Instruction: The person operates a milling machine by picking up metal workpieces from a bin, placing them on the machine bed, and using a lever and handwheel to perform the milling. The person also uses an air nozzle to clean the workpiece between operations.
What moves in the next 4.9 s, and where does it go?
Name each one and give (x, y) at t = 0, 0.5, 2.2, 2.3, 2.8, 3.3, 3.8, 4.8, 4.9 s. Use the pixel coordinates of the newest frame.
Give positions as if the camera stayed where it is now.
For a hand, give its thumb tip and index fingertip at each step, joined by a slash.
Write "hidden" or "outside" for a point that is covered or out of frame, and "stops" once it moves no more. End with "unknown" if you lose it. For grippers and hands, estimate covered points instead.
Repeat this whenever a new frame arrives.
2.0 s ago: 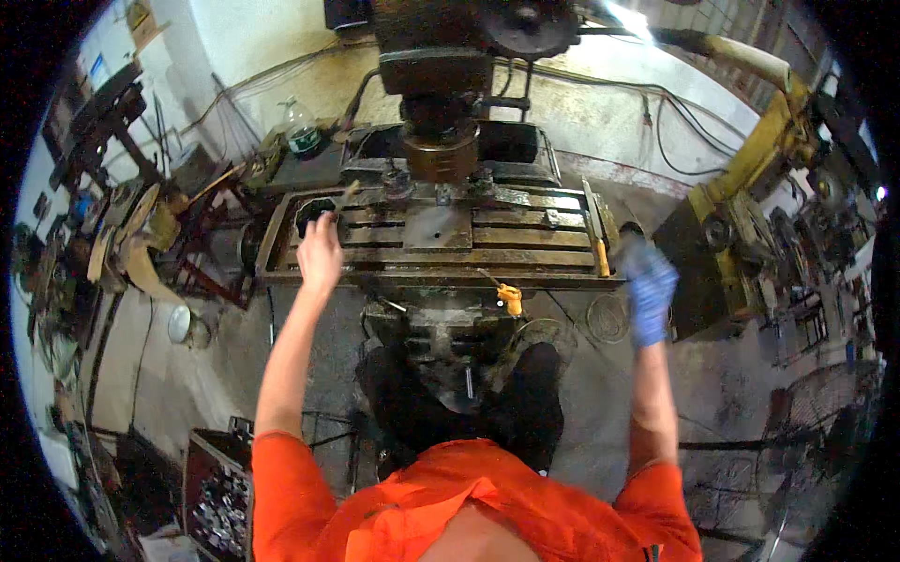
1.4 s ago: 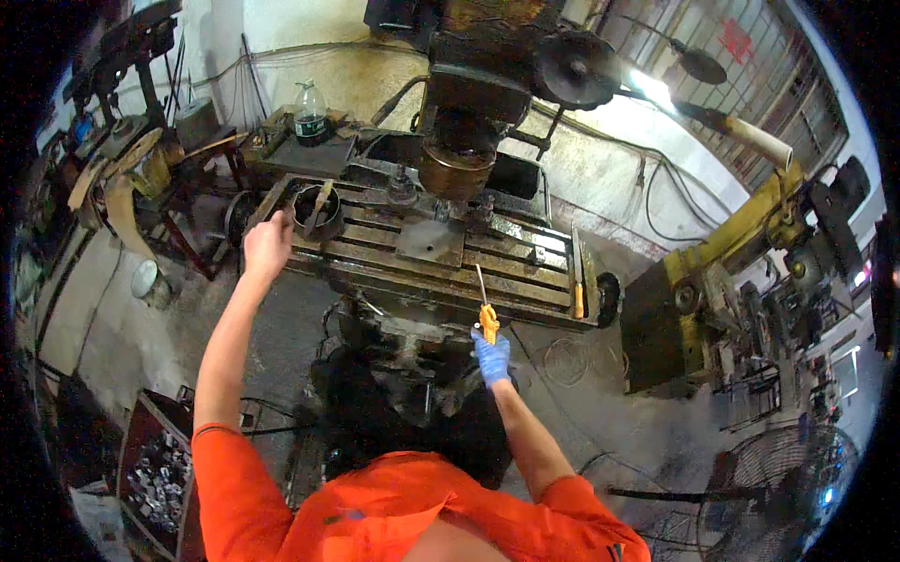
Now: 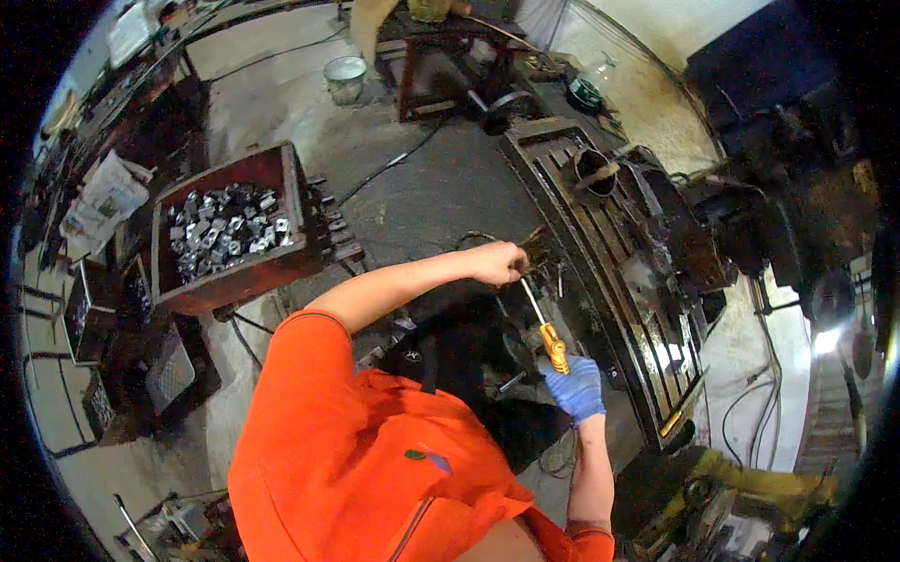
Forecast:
yellow air blow gun: (551, 341) (562, 356) (588, 368) (604, 372) (624, 378) (613, 372) stops
long feed lever with tube handle: (861, 351) (861, 351) (861, 351) (861, 351) (861, 351) (861, 351) (861, 351) (814, 405) (815, 407)
small metal block workpiece: hidden hidden (570, 263) (577, 261) (636, 266) (652, 273) (651, 262) stops
left hand: (515, 276)/(519, 272) (287, 183)/(290, 167) (571, 263)/(563, 255) (583, 267)/(574, 257) (630, 273)/(633, 264) (645, 274)/(651, 268) (646, 269)/(646, 255) stops
right hand: (542, 364)/(554, 367) (547, 381)/(557, 382) (572, 380)/(579, 387) (587, 385)/(591, 389) (605, 375)/(610, 374) (596, 409)/(598, 410) (786, 431)/(795, 426) (794, 479)/(794, 465) (793, 474)/(791, 462)

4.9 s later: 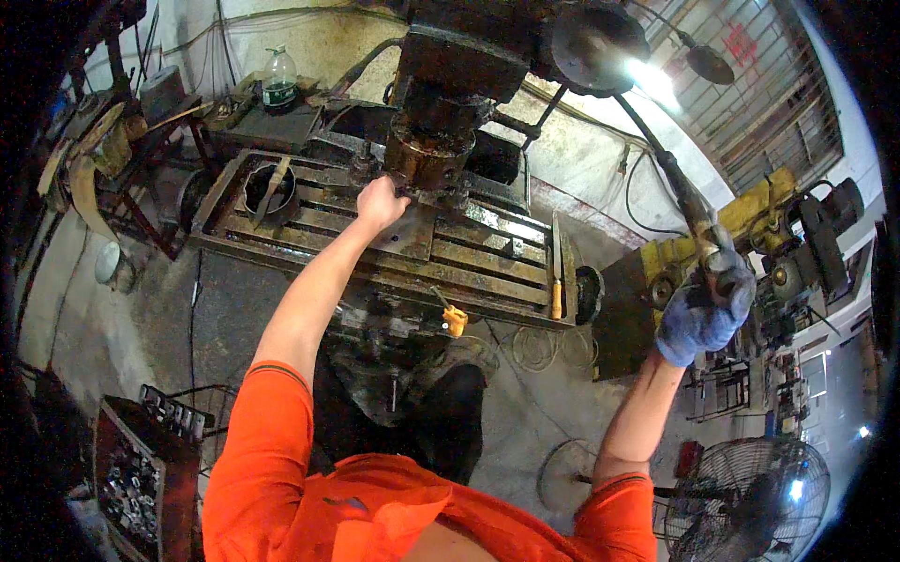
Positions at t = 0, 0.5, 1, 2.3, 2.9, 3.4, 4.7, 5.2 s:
long feed lever with tube handle: (690, 205) (694, 214) (706, 211) (676, 239) (650, 241) (672, 233) (787, 158) (787, 158)
small metal block workpiece: hidden hidden hidden hidden (130, 455) hidden (185, 287) (204, 301)
left hand: (405, 202)/(387, 199) (402, 202)/(386, 199) (403, 202)/(385, 199) (143, 330)/(139, 316) (135, 463)/(125, 451) (138, 435)/(133, 430) (183, 281)/(178, 270) (197, 297)/(196, 298)
right hand: (737, 277)/(722, 262) (745, 278)/(721, 264) (750, 270)/(725, 266) (675, 269)/(689, 261) (663, 264)/(678, 260) (687, 270)/(686, 255) (707, 274)/(711, 257) (441, 321)/(448, 317)

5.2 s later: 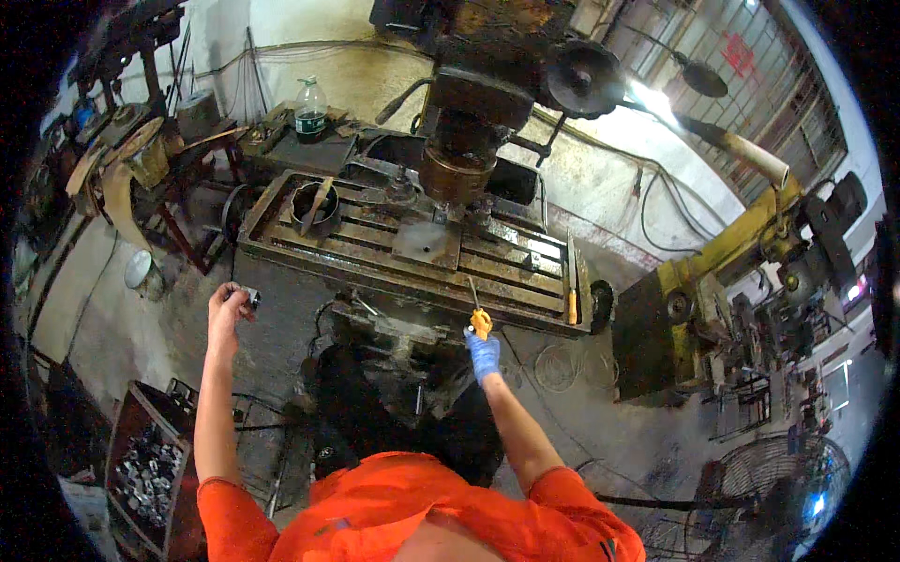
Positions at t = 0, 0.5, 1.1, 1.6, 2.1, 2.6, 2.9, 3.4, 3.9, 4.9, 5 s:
yellow air blow gun: (481, 322) (471, 280) (448, 279) (500, 287) (474, 323) stops
long feed lever with tube handle: (724, 139) (724, 139) (724, 139) (724, 139) (724, 139) (724, 139) (724, 139) (664, 194) (649, 203) (659, 211) (659, 211)
wooden-handled oil brush: (318, 204) (318, 204) (318, 204) (318, 204) (318, 204) (318, 204) (318, 204) (318, 204) (318, 204) (394, 208) (402, 206)
small metal block workpiece: (249, 298) (268, 308) (309, 296) (411, 231) (418, 226) (432, 215) (429, 213) (429, 213) (423, 212) hidden hidden
left hand: (241, 295)/(240, 295) (261, 299)/(261, 306) (307, 290)/(307, 294) (409, 239)/(408, 231) (415, 236)/(415, 225) (431, 227)/(429, 213) (427, 223)/(417, 215) (431, 222)/(416, 219) (412, 221)/(405, 206) (385, 213)/(384, 208) (395, 211)/(393, 208)
right hand: (463, 331)/(469, 328) (477, 307)/(500, 299) (452, 303)/(475, 307) (489, 310)/(495, 303) (478, 335)/(490, 331) (578, 307)/(580, 301) (737, 165)/(730, 150) (729, 253)/(711, 236) (711, 271)/(688, 254) (714, 268)/(688, 262) (717, 268)/(689, 264)

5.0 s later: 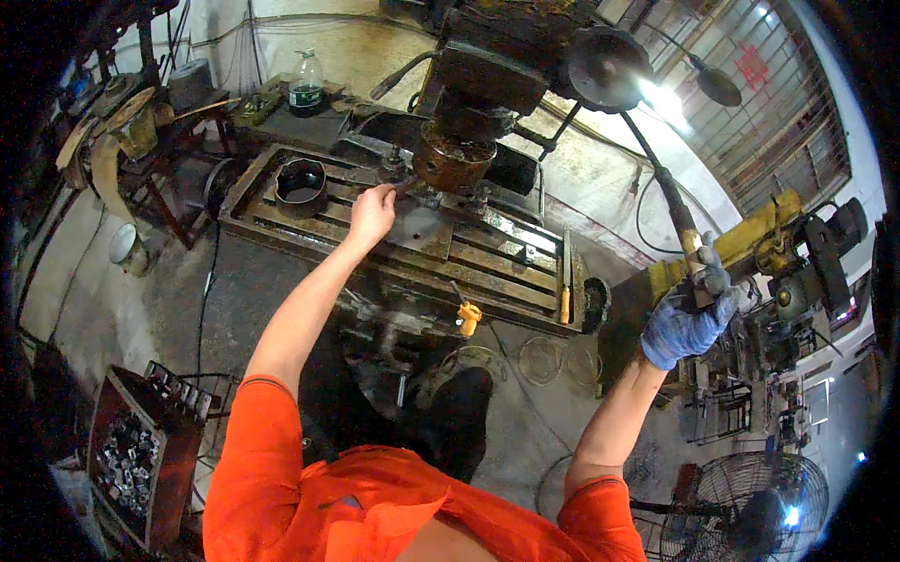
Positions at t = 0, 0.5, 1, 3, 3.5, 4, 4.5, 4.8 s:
long feed lever with tube handle: (685, 226) (672, 233) (658, 239) hidden (755, 142) stops
wooden-handled oil brush: (402, 187) (417, 204) (420, 210) (412, 197) (302, 170) (293, 175) stops
left hand: (394, 192)/(393, 188) (401, 206)/(401, 201) (403, 217)/(403, 211) (389, 200)/(386, 196) (282, 181)/(280, 176) (273, 171)/(274, 171) (264, 179)/(267, 176) (266, 181)/(267, 180)
right hand: (734, 294)/(706, 285) (711, 300)/(683, 294) (691, 303)/(666, 281) unknown

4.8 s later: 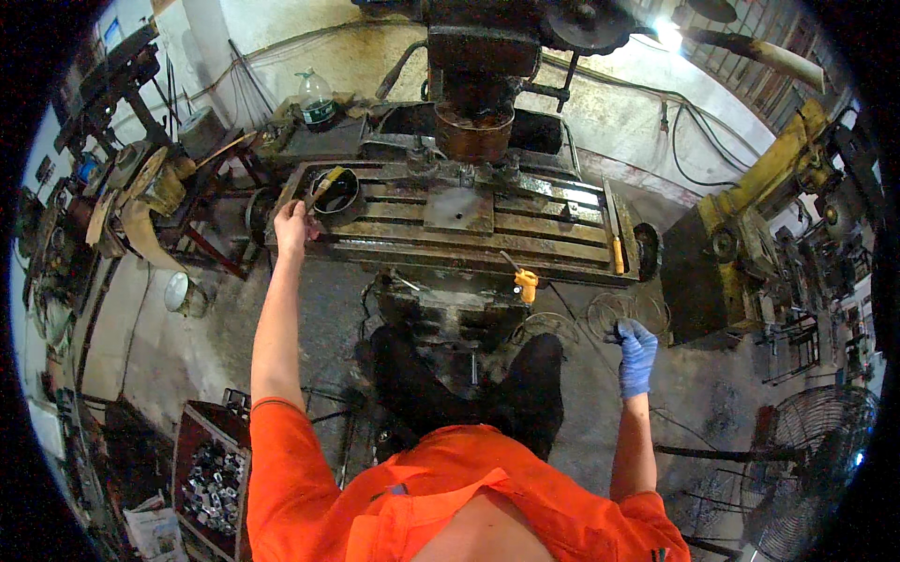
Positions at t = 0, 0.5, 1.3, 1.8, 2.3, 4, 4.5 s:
yellow air blow gun: (525, 282) (525, 282) (574, 254) (493, 206) (485, 327) (475, 353) (448, 356)
left hand: (301, 200)/(302, 199) (266, 238)/(274, 234) (368, 393)/(368, 390) (355, 423)/(355, 419) (358, 370)/(354, 355) (222, 382)/(213, 358) unknown
right hand: (621, 326)/(616, 326) (536, 301)/(537, 299) (565, 278)/(577, 268) (501, 226)/(522, 224) (502, 344)/(508, 330) (487, 377)/(485, 356) (463, 377)/(479, 369)

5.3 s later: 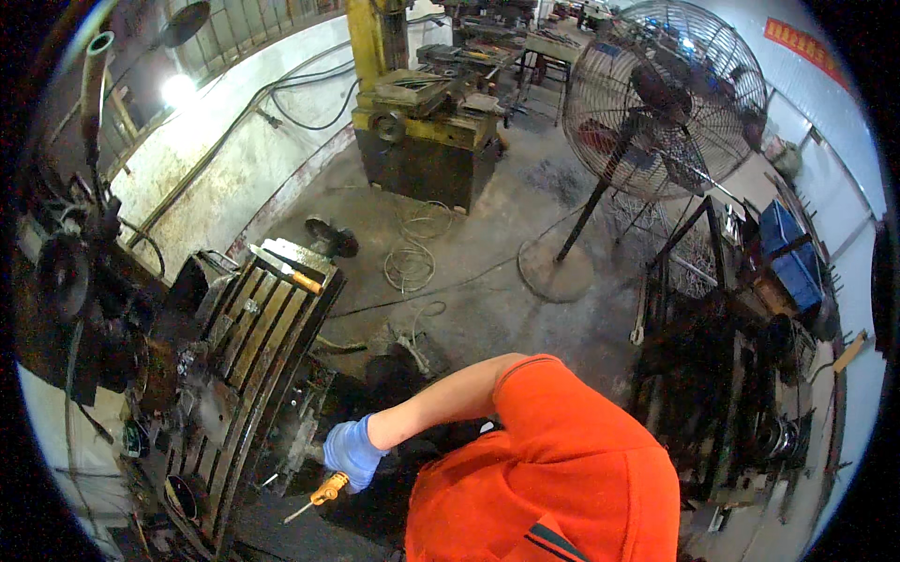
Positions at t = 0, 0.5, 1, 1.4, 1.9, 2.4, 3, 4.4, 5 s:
yellow air blow gun: (328, 490) (324, 488) (326, 494) (331, 496) (331, 505) (298, 423) (299, 378) stops
long feed lever with tube handle: (91, 131) (91, 131) (91, 131) (91, 131) (91, 131) (91, 131) (91, 131) (155, 187) (166, 200)
small metal block workpiece: hidden hidden hidden hidden outside (237, 464) (208, 415) (197, 389) (197, 389)
left hand: (268, 479)/(258, 469) (269, 457)/(261, 448) (266, 458)/(260, 449) (239, 556)/(236, 547) outside (232, 458)/(230, 457) (214, 424)/(204, 418) (203, 391)/(198, 397) (204, 393)/(198, 400)
right hand: (357, 485)/(358, 466) (354, 485)/(354, 465) (357, 491)/(356, 470) (359, 489)/(359, 472) (347, 513)/(339, 492) (315, 435)/(324, 406) (304, 389)/(305, 377) (212, 127)/(204, 141) (202, 153)/(199, 162)

